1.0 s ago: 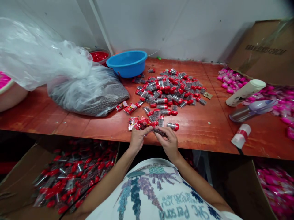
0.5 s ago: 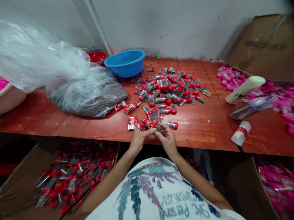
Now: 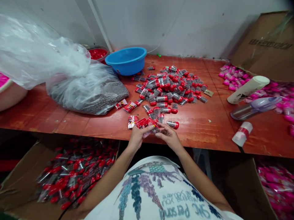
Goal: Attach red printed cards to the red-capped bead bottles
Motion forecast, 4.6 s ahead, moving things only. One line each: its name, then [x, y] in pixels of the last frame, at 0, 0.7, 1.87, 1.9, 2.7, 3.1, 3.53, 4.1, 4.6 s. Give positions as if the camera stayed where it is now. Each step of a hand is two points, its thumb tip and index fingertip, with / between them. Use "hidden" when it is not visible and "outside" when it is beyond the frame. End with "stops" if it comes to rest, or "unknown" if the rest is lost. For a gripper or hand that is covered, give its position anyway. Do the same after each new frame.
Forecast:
stack of red printed cards: [143, 123] [146, 130] [146, 128] [146, 128] [145, 124] [146, 124] [147, 124] stops
red-capped bead bottle: [155, 126] [189, 120] [192, 119] stops
red-capped bead bottle: [173, 124] [173, 124] [164, 125] [162, 125] [161, 130] [160, 130] [160, 130] [160, 130] [158, 127]
left hand: [154, 127]/[151, 123] [150, 127]/[151, 123] [149, 122]/[148, 122] [149, 122]/[148, 121] [156, 127]/[152, 122] [156, 128]/[152, 124] [158, 130]/[153, 125] stops
right hand: [156, 134]/[156, 123] [193, 122]/[195, 119] [166, 131]/[167, 122] [165, 132]/[166, 122] [162, 135]/[160, 125] [162, 136]/[160, 126] [161, 136]/[159, 128] [162, 134]/[163, 127] [161, 134]/[161, 128]

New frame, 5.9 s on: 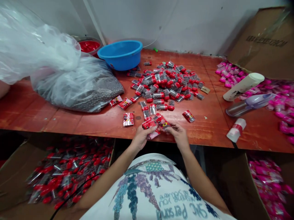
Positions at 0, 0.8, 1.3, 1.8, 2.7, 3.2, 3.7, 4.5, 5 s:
stack of red printed cards: [150, 127] [140, 127] [140, 127] [141, 125] [141, 120] [143, 120] [145, 121] [149, 125] [145, 125]
red-capped bead bottle: [163, 124] [187, 119] stops
red-capped bead bottle: [157, 117] [156, 118] [157, 122] [153, 125] [156, 128] [157, 127] [158, 125] [163, 122] [182, 121]
left hand: [157, 128]/[155, 123] [146, 123]/[143, 121] [140, 119]/[140, 119] [145, 119]/[143, 118] [151, 124]/[147, 119] [153, 125]/[148, 121] [154, 125]/[150, 121] [155, 125]/[154, 123] [150, 125]/[149, 122]
right hand: [168, 128]/[168, 123] [154, 122]/[152, 118] [157, 128]/[159, 118] [155, 132]/[155, 122] [157, 132]/[155, 124] [157, 132]/[156, 123] [158, 130]/[161, 120] [168, 126]/[168, 119] [152, 128]/[151, 120]

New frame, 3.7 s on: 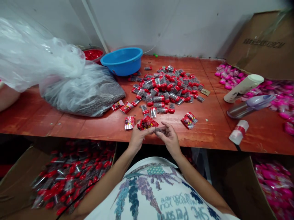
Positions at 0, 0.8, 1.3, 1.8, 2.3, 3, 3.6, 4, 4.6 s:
stack of red printed cards: [146, 124] [149, 128] [145, 128] [138, 126] [132, 121] [135, 117] [138, 116] stops
red-capped bead bottle: [158, 128] [164, 125] [182, 123] stops
red-capped bead bottle: [153, 112] [153, 112] [153, 112] [153, 112] [153, 115] [148, 123] [152, 124] stops
left hand: [154, 128]/[150, 124] [155, 128]/[155, 126] [151, 128]/[150, 125] [144, 126]/[142, 122] [138, 117]/[135, 116] [141, 115]/[137, 115] [147, 119]/[142, 115] [146, 121]/[139, 115] [148, 121]/[140, 111]
right hand: [158, 133]/[161, 123] [168, 129]/[168, 122] [153, 131]/[151, 123] [150, 126]/[145, 118] [153, 118]/[153, 111] [149, 127]/[147, 118] [151, 127]/[150, 119] [152, 128]/[150, 120] [154, 128]/[151, 119]

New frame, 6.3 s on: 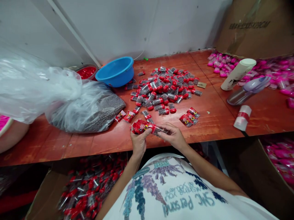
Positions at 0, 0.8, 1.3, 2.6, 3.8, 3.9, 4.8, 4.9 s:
stack of red printed cards: [140, 127] [142, 128] [144, 127] [151, 132] [145, 135] [144, 135] [138, 131] [138, 131]
red-capped bead bottle: [157, 130] [158, 131] [157, 129] [168, 126] [177, 125] stops
red-capped bead bottle: [150, 121] [150, 121] [150, 121] [150, 121] [150, 121] [150, 121] [152, 133] [153, 133]
left hand: [151, 128]/[142, 123] [152, 130]/[146, 127] [155, 130]/[149, 125] [155, 130]/[155, 127] [149, 132]/[146, 130] [148, 133]/[146, 131] [141, 126]/[139, 126] [142, 126]/[139, 126]
right hand: [159, 133]/[156, 126] [160, 135]/[156, 127] [158, 134]/[157, 125] [172, 129]/[171, 123] [162, 133]/[163, 124] [155, 136]/[153, 128] [151, 138]/[149, 133] [152, 137]/[150, 132]

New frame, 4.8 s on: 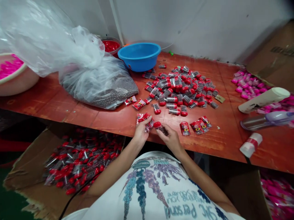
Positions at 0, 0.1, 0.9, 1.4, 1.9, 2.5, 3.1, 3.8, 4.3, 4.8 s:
stack of red printed cards: [146, 121] [147, 121] [148, 120] [148, 119] [151, 118] [153, 119] [154, 120] [157, 122] [159, 123] [160, 127]
red-capped bead bottle: [160, 128] [162, 128] [161, 127] [161, 128] [162, 127] [164, 128] [165, 128] [165, 125] [166, 124] [173, 124]
left hand: [151, 117]/[149, 117] [152, 117]/[149, 116] [156, 117]/[151, 117] [158, 119]/[153, 119] [160, 121]/[154, 118] [162, 126]/[156, 116] [164, 127]/[157, 121] [166, 127]/[161, 121] [167, 129]/[163, 123] [166, 125]/[163, 122]
right hand: [159, 132]/[157, 126] [160, 131]/[159, 126] [160, 131]/[158, 127] [161, 132]/[158, 122] [161, 132]/[160, 121] [162, 132]/[159, 128] [162, 133]/[165, 125] [165, 131]/[167, 122] [168, 132]/[167, 121] [179, 130]/[179, 126]

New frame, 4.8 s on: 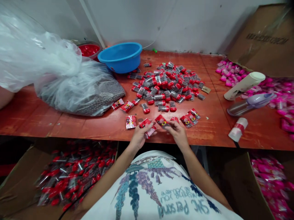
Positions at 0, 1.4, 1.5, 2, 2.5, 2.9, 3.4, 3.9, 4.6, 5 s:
stack of red printed cards: [147, 127] [129, 126] [129, 127] [135, 127] [138, 123] [137, 121] [138, 120] [138, 119] [142, 120] [142, 120]
red-capped bead bottle: [162, 122] [174, 123] stops
red-capped bead bottle: [145, 108] [144, 109] [144, 108] [148, 123] [152, 122] [152, 123] [154, 125] [154, 125] [156, 126] [157, 126]
left hand: [153, 125]/[151, 122] [134, 122]/[133, 120] [133, 121]/[132, 120] [137, 119]/[135, 119] [141, 118]/[139, 118] [143, 117]/[140, 118] [147, 122]/[142, 116] [149, 122]/[143, 114] [153, 126]/[146, 112] [153, 125]/[146, 113]
right hand: [167, 127]/[167, 123] [149, 112]/[142, 110] [148, 112]/[142, 110] [146, 126]/[145, 121] [149, 125]/[149, 120] [149, 126]/[149, 119] [150, 128]/[152, 124] [151, 128]/[150, 123] [152, 130]/[152, 125] [154, 130]/[154, 124]

